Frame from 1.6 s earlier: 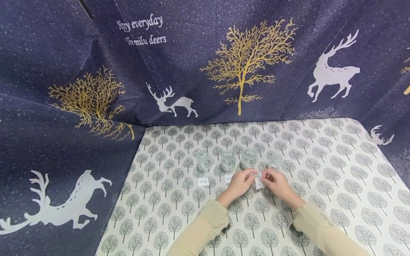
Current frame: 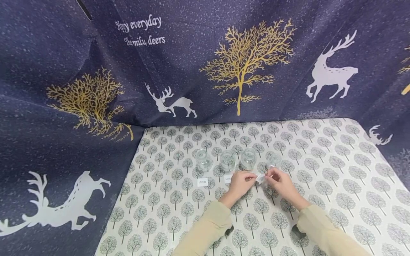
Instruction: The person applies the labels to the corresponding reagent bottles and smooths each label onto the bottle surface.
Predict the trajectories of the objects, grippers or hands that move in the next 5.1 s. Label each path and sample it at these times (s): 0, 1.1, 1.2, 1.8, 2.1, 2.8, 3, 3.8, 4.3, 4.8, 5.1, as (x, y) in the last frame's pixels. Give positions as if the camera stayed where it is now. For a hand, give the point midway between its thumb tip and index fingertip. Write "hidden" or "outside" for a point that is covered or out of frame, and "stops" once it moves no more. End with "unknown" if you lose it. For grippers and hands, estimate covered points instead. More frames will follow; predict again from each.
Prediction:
small white label: (260, 178) (260, 178) (261, 179) (259, 180) (257, 176) (252, 169) (252, 169) (251, 167) (250, 166) (249, 166) hidden
white label backing paper: hidden (263, 184) (263, 185) hidden hidden (255, 178) stops
left hand: (256, 178) (255, 175) (258, 177) (258, 182) (253, 178) (248, 169) (248, 168) (246, 167) (245, 166) (243, 161) (244, 161)
right hand: (266, 179) (265, 181) (264, 181) (261, 180) (260, 176) (256, 169) (255, 168) (255, 166) (254, 166) (252, 159) (252, 159)

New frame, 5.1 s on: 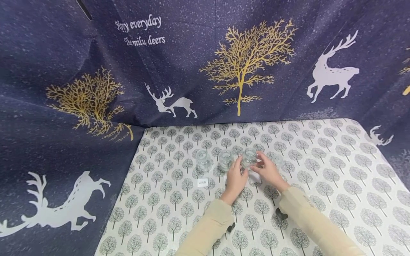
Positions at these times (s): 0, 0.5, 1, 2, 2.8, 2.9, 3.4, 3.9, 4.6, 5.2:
left hand: (244, 162) (246, 158) (243, 158) (243, 159) (243, 159) (243, 159) (236, 172) (227, 177) stops
right hand: (253, 159) (252, 159) (254, 158) (254, 159) (256, 158) (255, 159) (251, 175) (233, 178) stops

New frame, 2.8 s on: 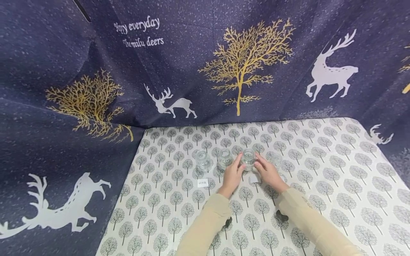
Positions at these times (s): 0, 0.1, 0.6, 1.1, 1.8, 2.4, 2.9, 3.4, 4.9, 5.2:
left hand: (243, 159) (243, 159) (235, 172) (227, 177) (226, 180) (226, 180) (226, 180) (225, 178) (225, 176) (226, 175)
right hand: (255, 158) (255, 158) (251, 175) (233, 178) (230, 179) (232, 179) (232, 179) stops

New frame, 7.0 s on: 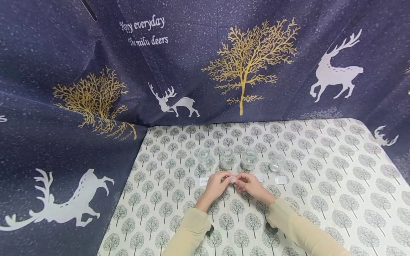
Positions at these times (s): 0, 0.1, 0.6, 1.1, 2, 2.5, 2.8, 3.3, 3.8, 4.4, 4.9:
small white label: (233, 178) (233, 178) (224, 171) (225, 170) (228, 173) (229, 173) (230, 174) (231, 174) (230, 174) (228, 171) (227, 167)
left hand: (232, 177) (231, 176) (220, 169) (219, 168) (226, 172) (229, 174) (232, 177) (230, 175) (226, 177) (225, 173) (224, 168)
right hand: (235, 184) (236, 183) (238, 182) (236, 181) (229, 173) (229, 175) (231, 175) (232, 178) (234, 176) (232, 171) (231, 167)

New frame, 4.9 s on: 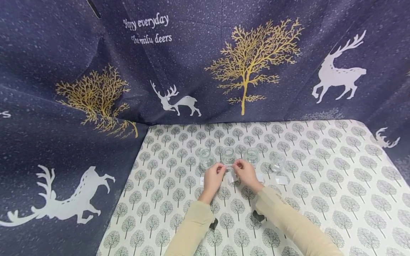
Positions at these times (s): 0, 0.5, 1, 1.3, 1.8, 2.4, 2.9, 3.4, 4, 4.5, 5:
left hand: (225, 167) (224, 166) (224, 165) (222, 163) (225, 158) (225, 159) stops
right hand: (233, 167) (233, 166) (233, 165) (234, 164) (232, 159) (231, 159) (233, 158) (233, 160) (231, 161) (233, 160) (231, 162)

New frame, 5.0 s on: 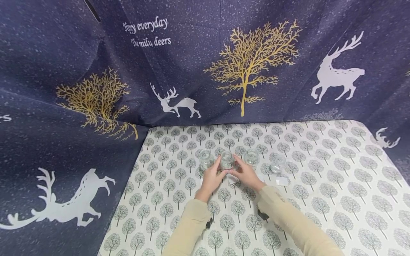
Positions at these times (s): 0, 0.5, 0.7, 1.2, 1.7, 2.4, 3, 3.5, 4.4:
small white label: (201, 182) (201, 182) (201, 182) (201, 182) (201, 182) (205, 181) (205, 181) (205, 181) (206, 175)
left hand: (223, 163) (223, 160) (222, 160) (215, 168) (203, 174) (203, 183) (203, 184) (203, 183) (204, 176)
right hand: (230, 163) (232, 161) (233, 160) (234, 167) (218, 178) (207, 182) (207, 184) (208, 184) (209, 181)

